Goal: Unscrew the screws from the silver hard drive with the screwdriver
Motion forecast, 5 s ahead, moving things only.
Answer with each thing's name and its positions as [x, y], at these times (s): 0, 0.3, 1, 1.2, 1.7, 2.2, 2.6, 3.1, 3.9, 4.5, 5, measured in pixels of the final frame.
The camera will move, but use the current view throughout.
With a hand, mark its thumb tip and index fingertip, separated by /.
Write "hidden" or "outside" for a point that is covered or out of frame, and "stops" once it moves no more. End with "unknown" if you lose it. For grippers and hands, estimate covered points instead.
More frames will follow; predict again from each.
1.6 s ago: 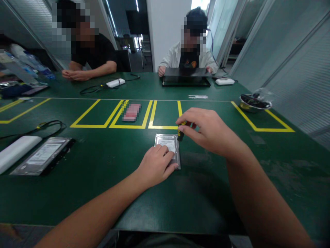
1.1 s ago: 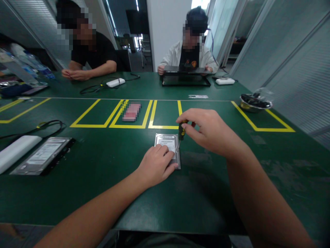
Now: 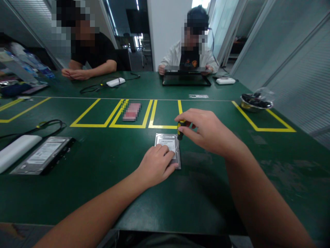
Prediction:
right hand: [181, 128]/[176, 124] [181, 128]/[176, 124] [178, 128]/[176, 125] [179, 126]/[175, 124] [181, 127]/[179, 125] [182, 128]/[180, 126] [180, 129]/[184, 127] [181, 131]/[178, 125] [187, 130]/[182, 124] [182, 132]/[179, 127] [181, 130]/[177, 128]

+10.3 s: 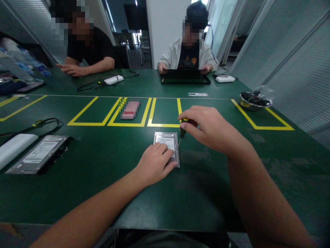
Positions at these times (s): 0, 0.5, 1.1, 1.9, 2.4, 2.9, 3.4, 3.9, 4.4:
right hand: [183, 124]/[179, 123] [183, 122]/[175, 117] [181, 125]/[177, 124] [179, 125]/[181, 123] [178, 125]/[184, 125] stops

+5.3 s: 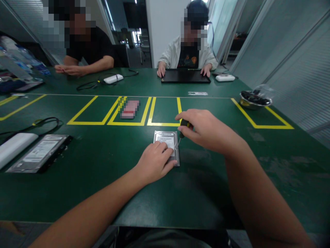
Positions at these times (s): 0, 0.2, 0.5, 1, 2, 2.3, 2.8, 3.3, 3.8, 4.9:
black and yellow screwdriver: [182, 133] [182, 133] [182, 133] [183, 134] [182, 135] [182, 134] [182, 134] [188, 139] [192, 137] [191, 143]
right hand: [181, 127]/[177, 122] [182, 127]/[175, 121] [180, 127]/[177, 123] [179, 128]/[180, 126] [180, 127]/[180, 126] [179, 128]/[180, 126] [180, 127]/[181, 126] [186, 130]/[192, 130] [191, 129]/[197, 127] [191, 149]/[195, 146]

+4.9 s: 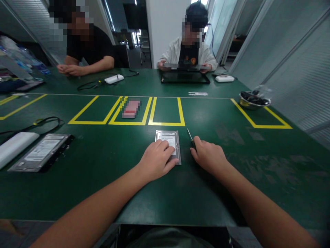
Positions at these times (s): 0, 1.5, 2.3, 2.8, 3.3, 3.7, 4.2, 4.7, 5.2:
left hand: [177, 160]/[172, 155] [143, 136]/[141, 133] [114, 144]/[108, 138] [91, 158]/[71, 162] [90, 156]/[73, 160] [78, 158]/[70, 159] [79, 155]/[72, 161] [139, 128]/[139, 132] [149, 131]/[149, 135]
right hand: [193, 148]/[196, 145] [176, 160]/[174, 146] [173, 165]/[168, 158] stops

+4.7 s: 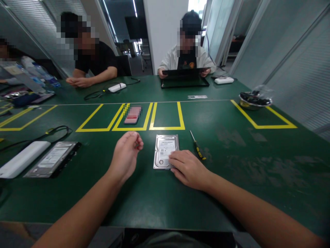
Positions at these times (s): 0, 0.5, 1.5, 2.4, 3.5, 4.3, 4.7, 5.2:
left hand: [138, 134]/[139, 138] [149, 136]/[149, 140] [152, 140]/[153, 143] [154, 141]/[155, 143] [157, 149]/[157, 151] [155, 159]/[156, 162] [157, 163]/[158, 166] [156, 165]/[157, 167]
right hand: [173, 170]/[168, 163] [172, 170]/[167, 164] [163, 170]/[162, 159] [165, 167]/[164, 157] [166, 167]/[164, 157] stops

